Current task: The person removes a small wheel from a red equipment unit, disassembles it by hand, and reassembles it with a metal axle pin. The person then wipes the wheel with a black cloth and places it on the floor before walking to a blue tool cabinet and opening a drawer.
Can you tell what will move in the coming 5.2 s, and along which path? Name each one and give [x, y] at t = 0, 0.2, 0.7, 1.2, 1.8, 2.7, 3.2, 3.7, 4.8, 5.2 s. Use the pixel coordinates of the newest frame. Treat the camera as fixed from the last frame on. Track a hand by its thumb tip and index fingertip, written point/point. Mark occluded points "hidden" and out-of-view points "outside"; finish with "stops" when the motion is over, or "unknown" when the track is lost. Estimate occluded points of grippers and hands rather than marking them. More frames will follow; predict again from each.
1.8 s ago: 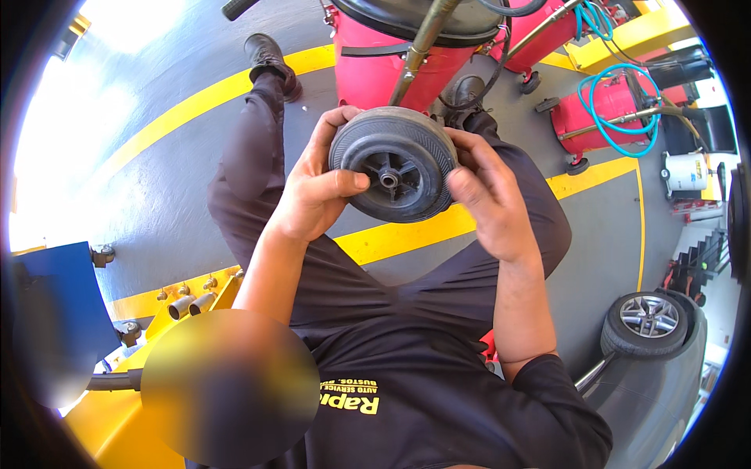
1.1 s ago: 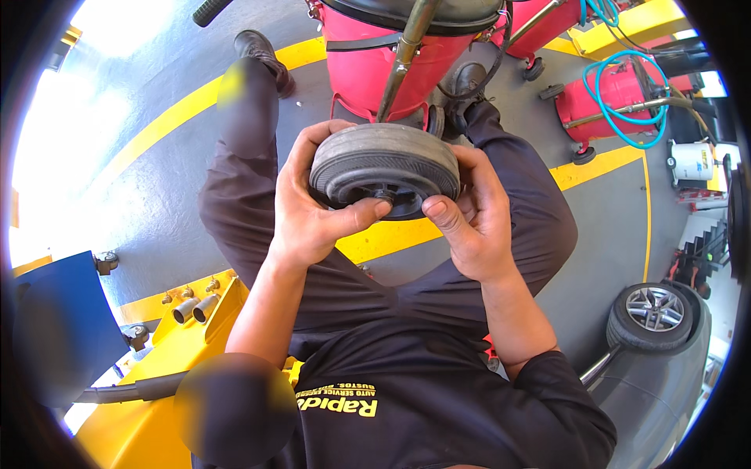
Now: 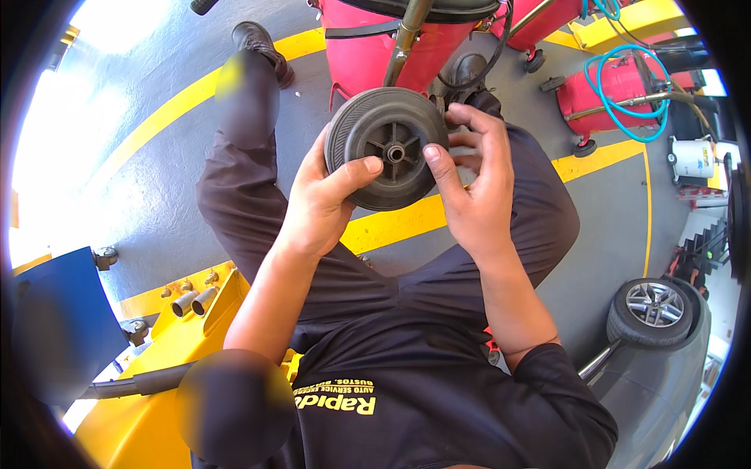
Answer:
small black rubber wheel: [387, 149] [381, 147] [380, 144] [361, 148] [364, 154] [365, 143] [368, 143] [380, 152] [386, 152] [379, 185]
short metal axle sleeve pin: [395, 154] [396, 151] [393, 150] [402, 159] [421, 173] [395, 163] [394, 161] [396, 171] [424, 153] [420, 162]
left hand: [376, 157]/[374, 114] [373, 149]/[367, 121] [381, 146]/[364, 120] [358, 141]/[352, 126] [307, 145]/[351, 128] [354, 158]/[346, 120] [368, 164]/[354, 123] [384, 178]/[368, 136] [379, 137]/[372, 140] [374, 181]/[362, 175]
right hand: [424, 150]/[443, 119] [406, 167]/[413, 145] [400, 163]/[408, 149] [410, 172]/[420, 160] [429, 190]/[438, 168] [408, 183]/[418, 166] [404, 177]/[413, 166] [396, 174]/[404, 182] [430, 158]/[433, 163] [429, 170]/[426, 166]

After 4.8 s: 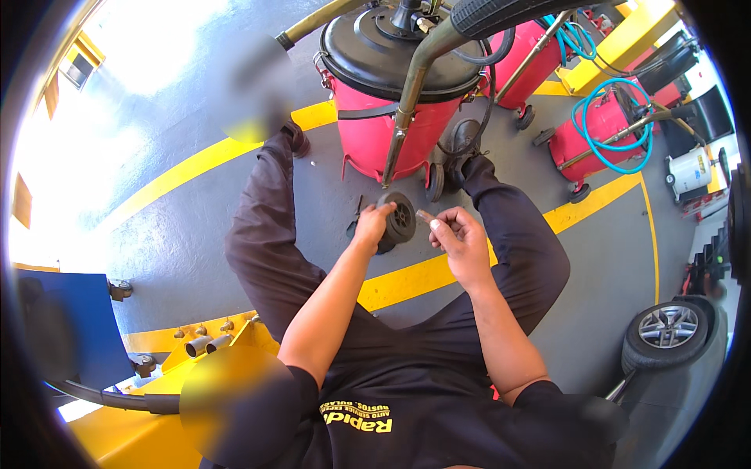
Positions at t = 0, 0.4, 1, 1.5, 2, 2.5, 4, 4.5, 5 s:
small black rubber wheel: [397, 218] [390, 248] [383, 250] stops
short metal axle sleeve pin: [427, 218] [424, 226] [333, 153] [305, 155] [301, 161] [304, 164] [296, 170] [313, 166] [318, 166]
left hand: [390, 205]/[384, 207] [386, 244]/[375, 239] [311, 159]/[334, 142] [304, 170]/[305, 138] [307, 174]/[302, 141] [309, 182]/[305, 145] [304, 190]/[298, 150] [318, 188]/[315, 150] [323, 185]/[318, 149]
right hand: [433, 223]/[435, 226] [432, 233]/[429, 229] [343, 156]/[345, 148] [365, 42]/[382, 27] [380, 0]/outside outside [395, 8]/[411, 17] [396, 12]/[402, 20] [347, 176]/[332, 153]

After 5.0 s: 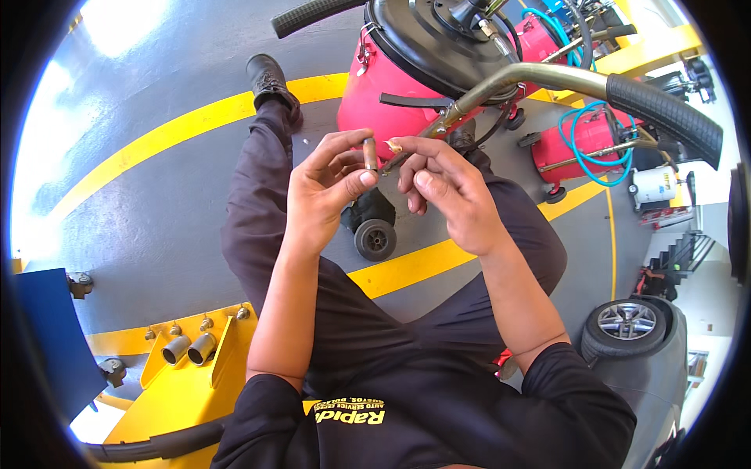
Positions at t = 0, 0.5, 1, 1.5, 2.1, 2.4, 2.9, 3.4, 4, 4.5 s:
short metal axle sleeve pin: [370, 155] [442, 159] [451, 166] [456, 166] [453, 170] [449, 171] [440, 171] [440, 176] [441, 179] [436, 183]
left hand: [378, 178]/[368, 135] [452, 181]/[433, 135] [458, 189]/[442, 142] [463, 191]/[445, 142] [463, 197]/[446, 140] [458, 191]/[433, 146] [446, 192]/[425, 149] [447, 196]/[428, 151] [450, 196]/[429, 145] [433, 206]/[427, 143]
right hand: [419, 175]/[396, 145] [463, 187]/[460, 150] [471, 199]/[476, 165] [469, 203]/[480, 166] [478, 199]/[480, 164] [465, 208]/[470, 172] [468, 201]/[464, 167] [468, 201]/[457, 168] [464, 209]/[457, 174] [465, 208]/[446, 183]

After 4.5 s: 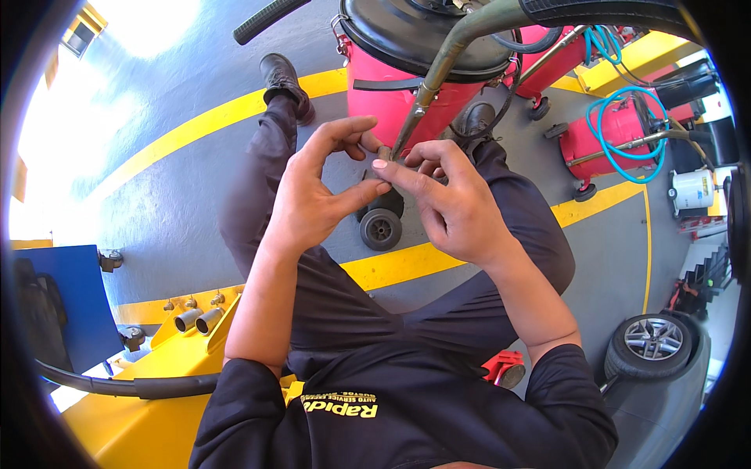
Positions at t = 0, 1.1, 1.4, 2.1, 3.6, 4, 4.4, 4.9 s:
short metal axle sleeve pin: [384, 163] [395, 166] [401, 168] [393, 175] [385, 176] [383, 181] [390, 174] [389, 174]
left hand: [383, 187]/[371, 123] [388, 189]/[392, 122] [393, 192]/[397, 123] [383, 188]/[406, 116] [374, 195]/[396, 114] [373, 198]/[405, 118] [378, 195]/[380, 103] [376, 196]/[382, 108]
right hand: [428, 191]/[385, 162] [455, 162]/[396, 170] [457, 162]/[399, 171] [413, 193]/[401, 161] [406, 213]/[392, 176] [396, 213]/[386, 186] [411, 218]/[392, 179] [416, 215]/[403, 174]

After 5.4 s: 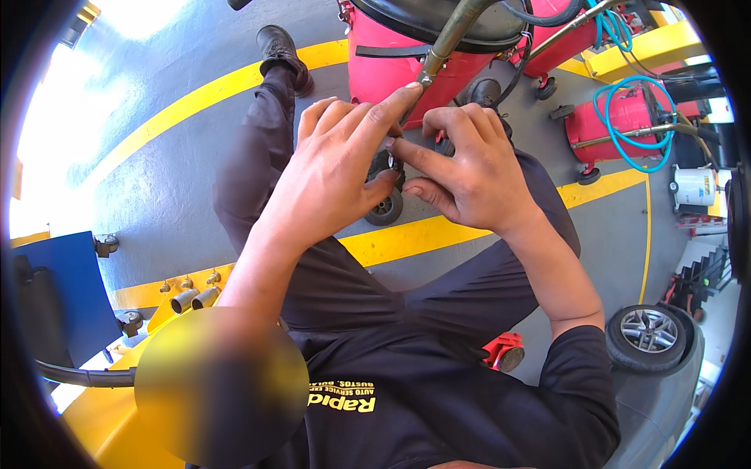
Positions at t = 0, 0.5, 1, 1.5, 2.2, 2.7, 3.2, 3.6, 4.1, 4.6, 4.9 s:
small black rubber wheel: [383, 206] [383, 206] [383, 206] [383, 206] [383, 206] [383, 206] [369, 201] [374, 199] [339, 149] [308, 153] [303, 156]
short metal axle sleeve pin: [394, 158] [392, 149] [381, 136] [377, 130] [362, 115] [325, 123] [331, 130] [328, 134] [313, 106] [324, 109] [335, 110]
left hand: [379, 172]/[414, 90] [379, 166]/[399, 80] [387, 154]/[362, 81] [373, 141]/[372, 92] [348, 133]/[352, 91] [321, 130]/[312, 107] [327, 132]/[321, 117] [324, 134]/[320, 124] [298, 119]/[310, 88] [320, 124]/[309, 85] [334, 126]/[318, 86]
right hand: [408, 186]/[403, 148] [417, 182]/[415, 142] [399, 195]/[391, 127] [392, 188]/[393, 122] [438, 146]/[443, 98] [400, 217]/[395, 196] [373, 224]/[374, 174] [371, 221]/[379, 168] [353, 204]/[375, 94] [348, 208]/[348, 95] [356, 203]/[350, 97]

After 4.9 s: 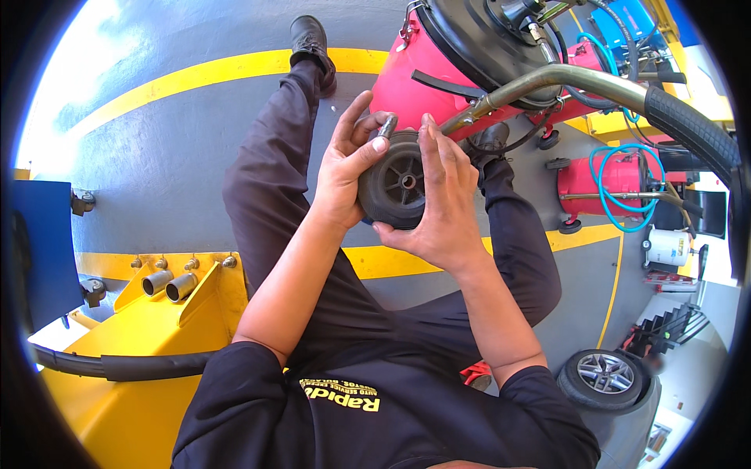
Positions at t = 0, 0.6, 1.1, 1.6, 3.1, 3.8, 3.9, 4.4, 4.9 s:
small black rubber wheel: [400, 179] [395, 178] [391, 183] [392, 185] [426, 220] [393, 187] [387, 186] [399, 190] [410, 191]
short metal axle sleeve pin: [386, 128] [384, 124] [385, 125] [398, 131] [443, 173] [426, 194] stops
left hand: [386, 144]/[370, 97] [385, 139]/[365, 94] [388, 139]/[366, 98] [401, 149]/[373, 95] [407, 165]/[423, 126] [415, 158]/[398, 110] [416, 160]/[398, 110] [416, 159]/[402, 114] [414, 160]/[399, 108]
right hand: [384, 223]/[422, 125] [395, 231]/[411, 167] [409, 229]/[410, 174] [418, 233]/[422, 185] [461, 188]/[465, 167] [442, 207]/[446, 191] [440, 207]/[445, 192] [438, 202]/[446, 193] [435, 196]/[446, 183]

